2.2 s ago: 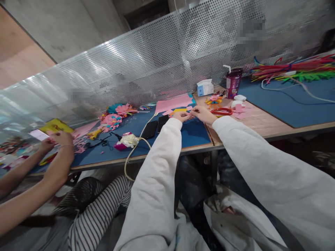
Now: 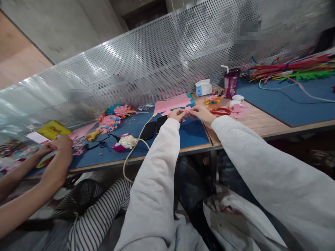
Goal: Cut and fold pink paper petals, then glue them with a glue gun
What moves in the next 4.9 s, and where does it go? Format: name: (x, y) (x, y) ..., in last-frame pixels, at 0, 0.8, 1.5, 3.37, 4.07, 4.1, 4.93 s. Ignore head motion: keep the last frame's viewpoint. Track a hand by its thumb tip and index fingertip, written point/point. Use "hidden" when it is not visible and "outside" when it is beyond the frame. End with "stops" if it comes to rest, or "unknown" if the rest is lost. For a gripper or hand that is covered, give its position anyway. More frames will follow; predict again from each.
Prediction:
small folded pink paper petal: (188, 109) (188, 109) (188, 116) (187, 125) stops
yellow hot glue gun: (94, 135) (94, 135) (94, 135) (94, 135) (101, 128) (102, 127) (131, 121)
left hand: (188, 110)/(186, 113) (188, 113)/(187, 114) (178, 118)/(175, 119) unknown
right hand: (187, 112)/(188, 113) (188, 112)/(189, 113) (189, 115)/(189, 116) (188, 120)/(186, 121) stops

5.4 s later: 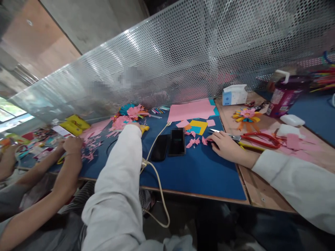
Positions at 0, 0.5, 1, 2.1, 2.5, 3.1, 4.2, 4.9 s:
yellow hot glue gun: (146, 122) (148, 115) (207, 110) (227, 138) (228, 140) (230, 137) (218, 130) (217, 132)
right hand: (212, 143)/(208, 142) (213, 141)/(207, 133) (206, 115)/(199, 120) (222, 141)/(214, 145) (219, 144)/(216, 146) (223, 137)/(214, 147) (297, 132)/(290, 130) (286, 139)/(282, 147)

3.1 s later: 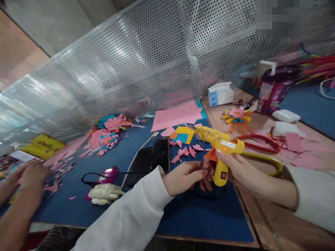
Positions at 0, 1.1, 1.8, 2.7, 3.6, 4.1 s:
yellow hot glue gun: (222, 146) (209, 137) (210, 139) (220, 145) (224, 146) (224, 144)
pink paper scrap: hidden (292, 140) (291, 145) (245, 150) (247, 148) (246, 144)
left hand: (213, 172)/(213, 180) (213, 164)/(206, 159) (215, 163)/(200, 160) (209, 162)/(205, 162) (215, 165)/(208, 168) (216, 164)/(209, 162)
right hand: (212, 150)/(204, 164) (299, 131)/(290, 128) (291, 142)/(286, 151) (251, 158)/(239, 154) (254, 157)/(250, 152) (249, 155)/(249, 157)

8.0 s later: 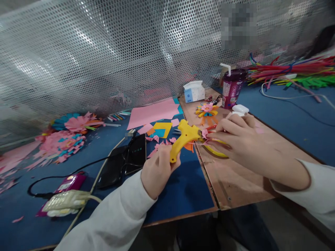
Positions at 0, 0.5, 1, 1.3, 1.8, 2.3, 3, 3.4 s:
pink paper scrap: hidden hidden (203, 137) (204, 136) (203, 133) (212, 132) (206, 140) (206, 139)
left hand: (177, 153)/(174, 150) (179, 155)/(176, 151) (180, 154)/(176, 151) (180, 154)/(176, 150) (179, 153)/(175, 149) (174, 149)/(168, 147) (174, 151)/(167, 150) (173, 151)/(165, 150)

